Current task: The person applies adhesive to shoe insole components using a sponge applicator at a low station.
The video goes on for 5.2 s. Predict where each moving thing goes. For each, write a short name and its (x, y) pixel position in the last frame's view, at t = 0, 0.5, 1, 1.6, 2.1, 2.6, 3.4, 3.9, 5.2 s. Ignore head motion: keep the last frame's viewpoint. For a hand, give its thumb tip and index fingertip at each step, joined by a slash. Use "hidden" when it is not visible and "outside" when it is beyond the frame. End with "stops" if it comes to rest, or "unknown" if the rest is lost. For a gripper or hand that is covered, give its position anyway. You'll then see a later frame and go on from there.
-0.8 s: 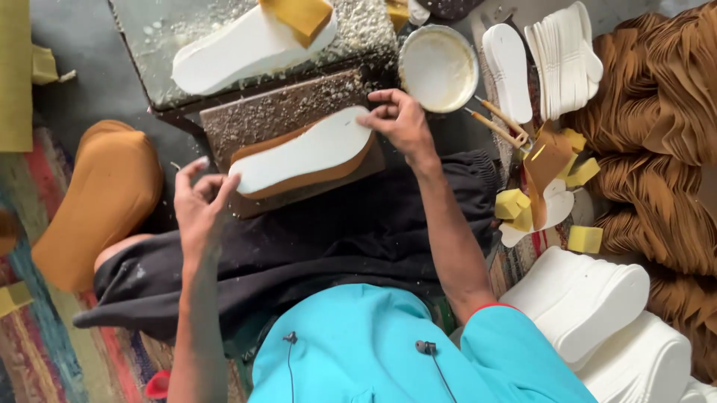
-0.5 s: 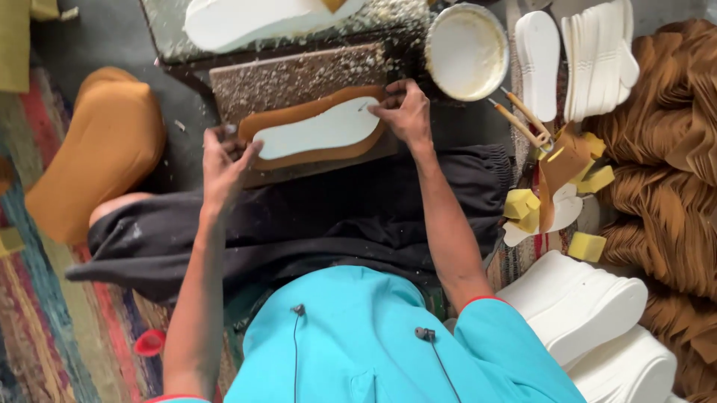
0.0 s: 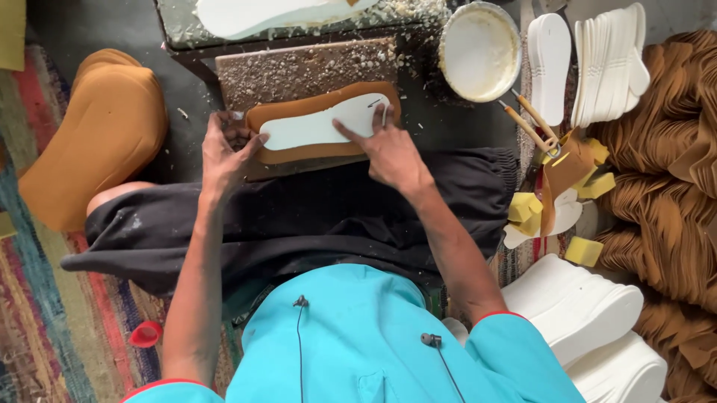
white foam insole with pen mark: (325, 125) (318, 122) (354, 140) (354, 140) (354, 140) (354, 140) hidden hidden hidden
brown insole cover: (323, 124) (323, 124) (323, 124) (323, 124) (323, 124) (323, 124) (361, 110) (335, 122) (344, 123)
yellow sponge applicator: outside outside outside outside outside outside outside outside (518, 31)
adhesive pan with wooden handle: (481, 53) (481, 53) (482, 55) (484, 56) (504, 56) stops
left hand: (265, 134)/(238, 116) (267, 151)/(278, 107) (148, 189)/(98, 172) (154, 184)/(102, 180) (80, 171)/(75, 187) (116, 135)/(102, 129) (270, 127)/(264, 106) (261, 132)/(252, 126) (221, 42)/(226, 16)
right hand: (377, 149)/(340, 112) (374, 150)/(347, 114) (508, 116)/(525, 107) (495, 124)/(510, 121) (496, 125)/(508, 125) (419, 179)/(426, 178) (414, 91)/(415, 80) (386, 103)/(402, 94) (482, 63)/(502, 40)

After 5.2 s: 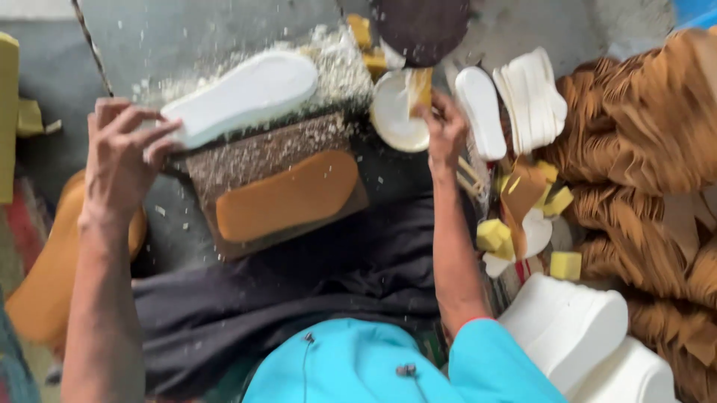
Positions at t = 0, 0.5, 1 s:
yellow sponge applicator: (419, 90) (292, 52) (332, 42)
left hand: (175, 152)/(175, 132) (174, 151)/(182, 135) (207, 93)/(202, 97)
right hand: (409, 115)/(419, 94) (290, 82)/(289, 79) (334, 75)/(321, 41)

